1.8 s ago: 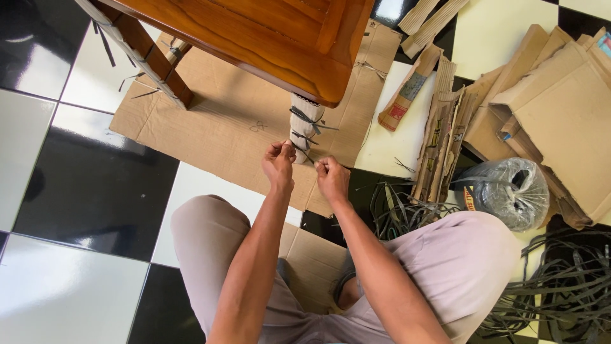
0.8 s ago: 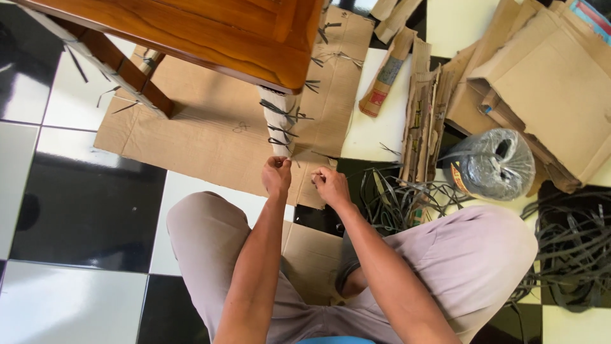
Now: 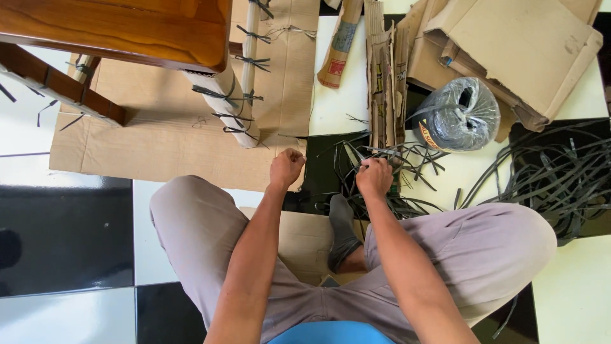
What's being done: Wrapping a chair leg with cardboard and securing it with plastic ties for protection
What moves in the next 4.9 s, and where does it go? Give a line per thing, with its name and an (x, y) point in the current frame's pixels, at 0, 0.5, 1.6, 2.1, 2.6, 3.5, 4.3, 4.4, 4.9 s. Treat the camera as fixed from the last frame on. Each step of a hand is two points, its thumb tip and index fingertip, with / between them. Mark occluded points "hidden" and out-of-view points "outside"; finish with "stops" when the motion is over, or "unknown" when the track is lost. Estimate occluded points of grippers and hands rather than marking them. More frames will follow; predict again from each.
black plastic tie: hidden (332, 142) (298, 151) (293, 159) (285, 169) (268, 148) (245, 128) (243, 127) (253, 150)
left hand: (302, 162)/(301, 159) (314, 161)/(312, 157) (308, 159)/(305, 154) (287, 146)/(285, 149) (283, 165)/(280, 165) (230, 158)/(229, 156) (226, 135)/(226, 126) (226, 133)/(228, 129) (240, 173)/(239, 176)
right hand: (364, 167)/(363, 165) (333, 154)/(338, 147) (314, 169)/(315, 170) (310, 186)/(313, 185) (294, 177)/(289, 176) (311, 152)/(311, 152) (260, 123)/(262, 123) (262, 128)/(262, 128) (268, 159)/(267, 156)

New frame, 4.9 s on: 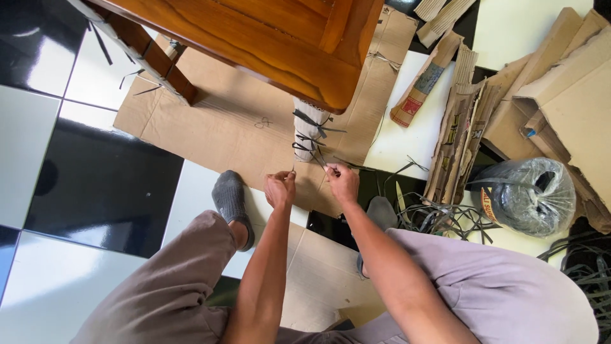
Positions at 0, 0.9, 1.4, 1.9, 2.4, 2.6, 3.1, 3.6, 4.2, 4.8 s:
black plastic tie: (313, 156) (308, 170) (312, 171) (315, 169) (316, 166) (315, 166) (308, 157) (309, 158) (308, 163) (310, 157)
left hand: (293, 174)/(291, 176) (309, 173)/(309, 174) (313, 176)/(313, 177) (313, 189)/(312, 179) (303, 200)/(307, 193) (302, 190)/(306, 185) (288, 157)/(297, 157) (304, 162)/(309, 160) (308, 172)/(305, 172) (292, 159)/(291, 163)
right hand: (327, 170)/(326, 165) (311, 190)/(309, 189) (317, 173)/(320, 172) (318, 170)/(317, 167) (321, 167)/(313, 164) (321, 170)/(310, 163) (314, 168)/(312, 167) (313, 167)/(311, 164) (317, 170)/(313, 166) (325, 159)/(325, 154)

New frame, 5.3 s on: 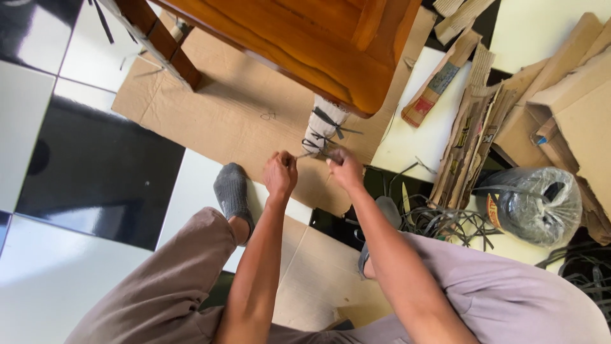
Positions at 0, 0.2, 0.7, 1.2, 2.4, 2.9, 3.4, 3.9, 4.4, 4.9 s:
left hand: (294, 162)/(292, 167) (301, 172)/(301, 174) (306, 169)/(304, 170) (310, 162)/(307, 164) (308, 173)/(313, 168) (311, 174)/(316, 169) (309, 165)/(312, 161) (310, 163)/(310, 162) (302, 156)/(305, 161) (293, 149)/(294, 153)
right hand: (326, 166)/(328, 161) (315, 169)/(317, 162) (313, 170)/(306, 164) (313, 169)/(310, 168) (313, 169)/(313, 162) (318, 165)/(317, 161) (316, 164)/(313, 163) (312, 163)/(310, 161) (308, 165)/(309, 163) (319, 161)/(320, 162)

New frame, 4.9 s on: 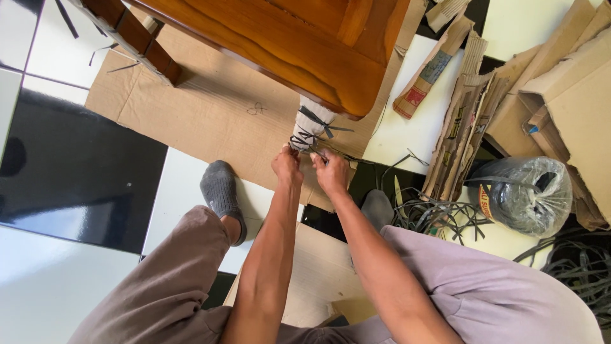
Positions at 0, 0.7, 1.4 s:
black plastic tie: (305, 149) (307, 146) (308, 162)
left hand: (286, 143)/(287, 148) (286, 140)/(287, 143) (195, 75)/(212, 73)
right hand: (314, 157)/(314, 157) (323, 163)/(320, 162) (358, 129)/(358, 123)

